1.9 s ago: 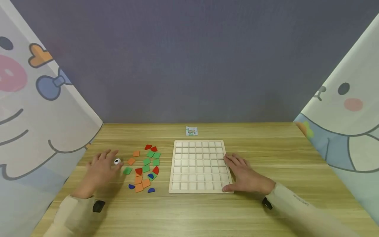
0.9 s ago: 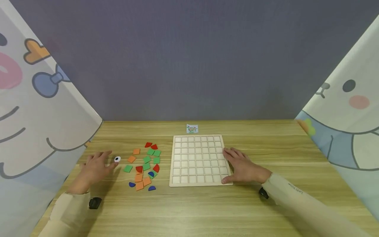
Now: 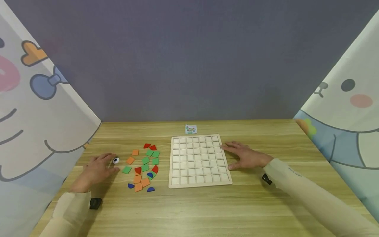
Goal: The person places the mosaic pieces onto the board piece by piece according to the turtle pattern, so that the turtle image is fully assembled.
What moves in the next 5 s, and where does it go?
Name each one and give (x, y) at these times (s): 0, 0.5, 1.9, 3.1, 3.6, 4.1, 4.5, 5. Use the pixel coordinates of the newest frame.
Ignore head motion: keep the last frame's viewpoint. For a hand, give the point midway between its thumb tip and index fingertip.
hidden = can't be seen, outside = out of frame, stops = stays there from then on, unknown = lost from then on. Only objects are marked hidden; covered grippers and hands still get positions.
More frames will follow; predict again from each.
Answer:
round white eye piece: (116, 161) (116, 160) (167, 147) (156, 140) (167, 138) (176, 145) stops
left hand: (113, 164) (113, 163) (148, 151) (155, 143) (166, 141) (174, 149) (175, 149) (166, 148)

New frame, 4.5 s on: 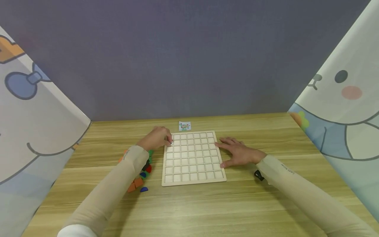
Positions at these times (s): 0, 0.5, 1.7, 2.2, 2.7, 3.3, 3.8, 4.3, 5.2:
green square tile: (143, 152) (143, 152) (143, 152) (144, 152) (146, 149) (164, 146) (169, 148) stops
left hand: (169, 148) (159, 147) (140, 156) (142, 156) (146, 153) (163, 150) (169, 154) (167, 155) (167, 148)

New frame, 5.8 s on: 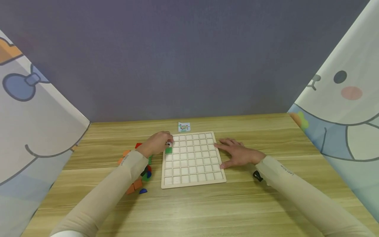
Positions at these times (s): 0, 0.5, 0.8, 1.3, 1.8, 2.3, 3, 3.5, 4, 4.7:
left hand: (169, 148) (170, 147) (170, 148) (158, 145) (139, 163) (135, 172) (136, 174) (134, 174) (139, 163) (135, 150)

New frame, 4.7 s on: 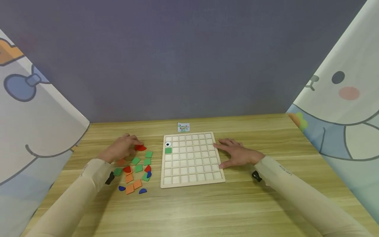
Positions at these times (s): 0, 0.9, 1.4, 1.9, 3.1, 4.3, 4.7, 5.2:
red quarter-circle tile: (138, 147) (156, 140) (173, 145) stops
left hand: (135, 150) (155, 145) (172, 148) (174, 147) (174, 148) (170, 148) (160, 150) (142, 166)

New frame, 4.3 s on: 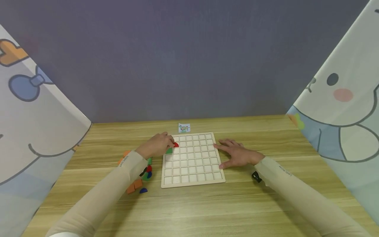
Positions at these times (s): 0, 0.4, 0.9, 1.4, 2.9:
left hand: (171, 149) (161, 150) (143, 166) (143, 169) (147, 167)

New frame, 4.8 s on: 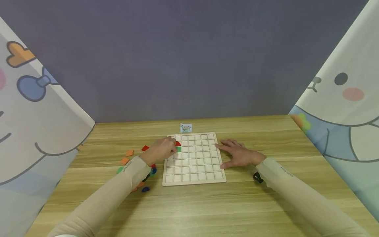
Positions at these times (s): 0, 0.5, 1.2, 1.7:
left hand: (171, 157) (169, 155) (134, 165) (137, 166)

